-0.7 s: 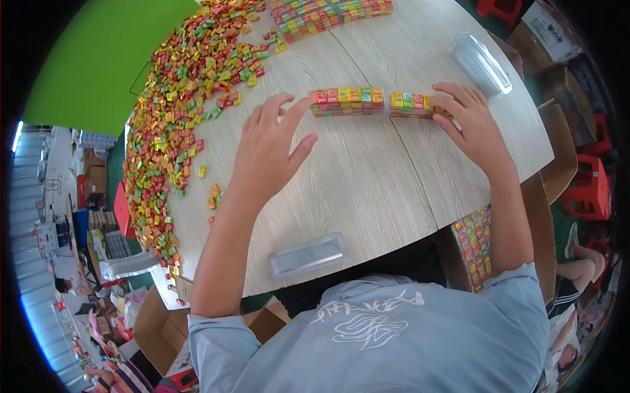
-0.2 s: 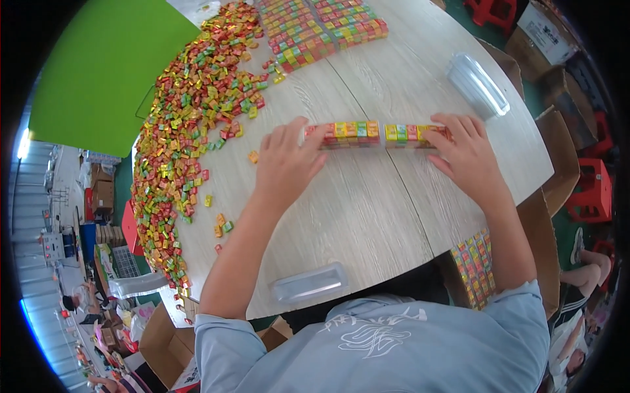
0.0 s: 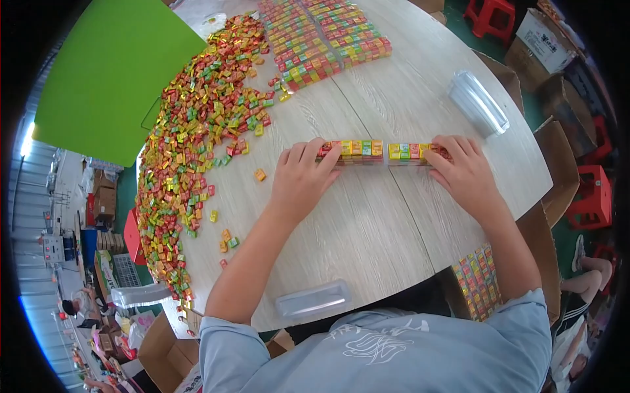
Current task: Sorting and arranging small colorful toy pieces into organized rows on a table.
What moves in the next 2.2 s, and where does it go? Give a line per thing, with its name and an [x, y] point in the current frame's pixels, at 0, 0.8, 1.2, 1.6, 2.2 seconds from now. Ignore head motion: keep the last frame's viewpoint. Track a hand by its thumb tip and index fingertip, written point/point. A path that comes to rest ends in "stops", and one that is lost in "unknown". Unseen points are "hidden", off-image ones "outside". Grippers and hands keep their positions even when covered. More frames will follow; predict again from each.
clear box of colorful pieces: [348, 153] [318, 84] stops
clear box of colorful pieces: [420, 154] [377, 71] [378, 69] [375, 71] [372, 68]
left hand: [334, 174]/[338, 147] [312, 105]/[305, 83] stops
right hand: [434, 172]/[429, 153] [397, 84]/[386, 65] [401, 76]/[396, 52] [404, 75]/[404, 65] [396, 78]/[394, 57]

